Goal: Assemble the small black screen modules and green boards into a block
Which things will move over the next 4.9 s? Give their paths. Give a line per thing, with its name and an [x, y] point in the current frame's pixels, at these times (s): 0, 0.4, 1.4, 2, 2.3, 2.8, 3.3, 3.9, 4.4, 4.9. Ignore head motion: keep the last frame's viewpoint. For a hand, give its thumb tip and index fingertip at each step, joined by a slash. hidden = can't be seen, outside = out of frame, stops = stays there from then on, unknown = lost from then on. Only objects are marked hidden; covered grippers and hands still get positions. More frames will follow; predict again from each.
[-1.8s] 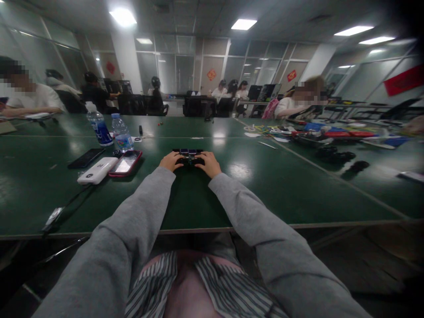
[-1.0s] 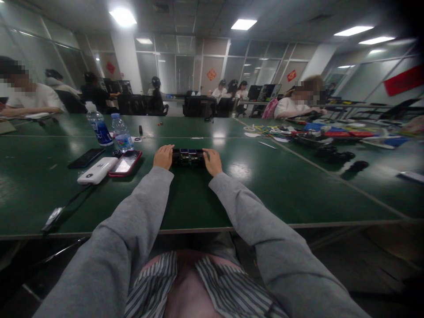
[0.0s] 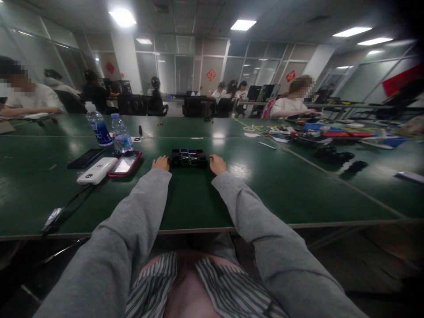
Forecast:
black plastic module case: [201, 159] [201, 157] [205, 155] [216, 158] [248, 163] [313, 174] [320, 179] stops
right hand: [211, 158]/[208, 156] [197, 159]/[201, 153] [208, 154]/[210, 153] [220, 164]/[223, 153] unknown

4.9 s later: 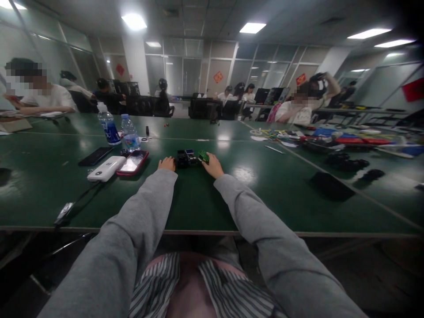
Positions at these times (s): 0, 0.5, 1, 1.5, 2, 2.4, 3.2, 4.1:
black plastic module case: [332, 186] [332, 186] [332, 186] [276, 170] [195, 178] stops
green circuit board with screen: [203, 158] [286, 162] [282, 162] [278, 163] [194, 172] stops
green circuit board with screen: [191, 158] [191, 158] [191, 158] [191, 158] [191, 158] [190, 157] [206, 162] hidden
right hand: [203, 161]/[206, 152] [284, 166]/[290, 156] unknown

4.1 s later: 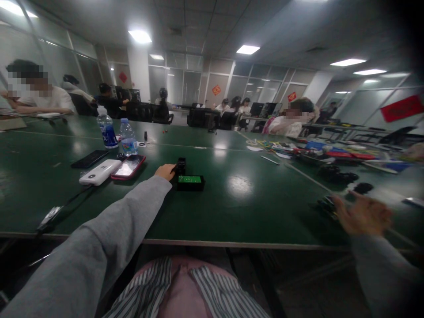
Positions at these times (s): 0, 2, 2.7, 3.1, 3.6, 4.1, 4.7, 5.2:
black plastic module case: [190, 185] [187, 168] [190, 159] [191, 157] [192, 157] [192, 153] stops
green circuit board with screen: [189, 179] [187, 164] [190, 155] [191, 155] [192, 155] [192, 151] stops
black plastic module case: [180, 167] [305, 194] [194, 157] [193, 154] [193, 155] [190, 151] [191, 153] [189, 155]
left hand: [174, 172]/[178, 167] [184, 168]/[185, 163] [187, 156]/[189, 152] [188, 156]/[188, 148] [189, 161]/[189, 148] [183, 150]/[183, 149] stops

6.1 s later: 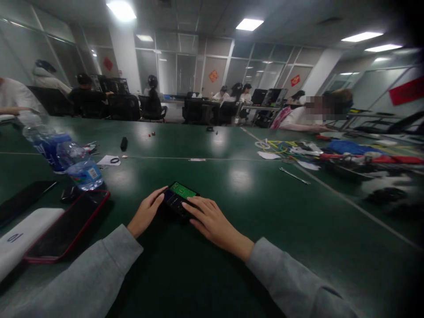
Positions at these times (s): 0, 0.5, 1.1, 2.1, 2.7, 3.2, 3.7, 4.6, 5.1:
black plastic module case: [184, 193] [185, 193] [184, 193] [195, 185] [194, 183] [193, 187] [195, 187] [191, 181] [195, 184]
green circuit board with screen: [183, 191] [184, 191] [182, 191] [194, 182] [193, 181] hidden hidden hidden hidden
black plastic module case: [176, 204] [177, 205] [177, 203] [168, 191] [168, 191] [167, 191] [168, 191] [183, 185] [180, 185]
left hand: [165, 194]/[169, 186] [168, 197]/[169, 186] [166, 194]/[169, 185] [176, 201]/[168, 178] [176, 200]/[168, 179] [176, 200]/[167, 179] [177, 200]/[167, 179] [190, 199]/[179, 169] [184, 201]/[177, 166]

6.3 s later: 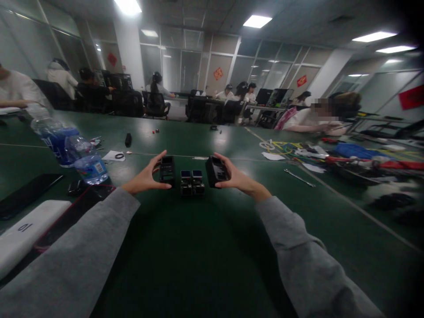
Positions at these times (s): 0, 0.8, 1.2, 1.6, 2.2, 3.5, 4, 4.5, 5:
black plastic module case: [217, 171] [210, 181] stops
black plastic module case: [166, 170] [174, 181] stops
left hand: [168, 185]/[166, 151] [175, 193]/[174, 166] [162, 170]/[163, 163] [160, 184]/[168, 175] stops
right hand: [218, 185]/[217, 153] [210, 194]/[207, 168] [222, 169]/[219, 167] [214, 177]/[212, 174] [212, 179]/[211, 173] [212, 179]/[210, 173] [208, 183]/[212, 172] [217, 176]/[215, 174] [217, 175]/[215, 173]

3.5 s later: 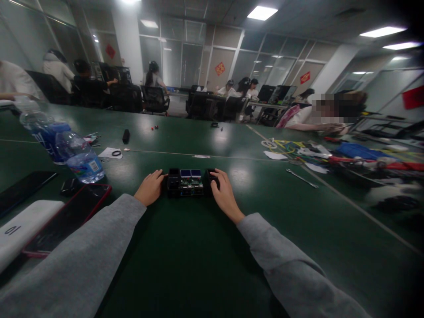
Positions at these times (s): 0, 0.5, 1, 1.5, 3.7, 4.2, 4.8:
right hand: [213, 180]/[210, 173] [208, 184]/[213, 173] [219, 177]/[215, 174] [219, 176]/[216, 173] [349, 225]/[370, 196] [198, 196]/[196, 183] [208, 185]/[212, 175]

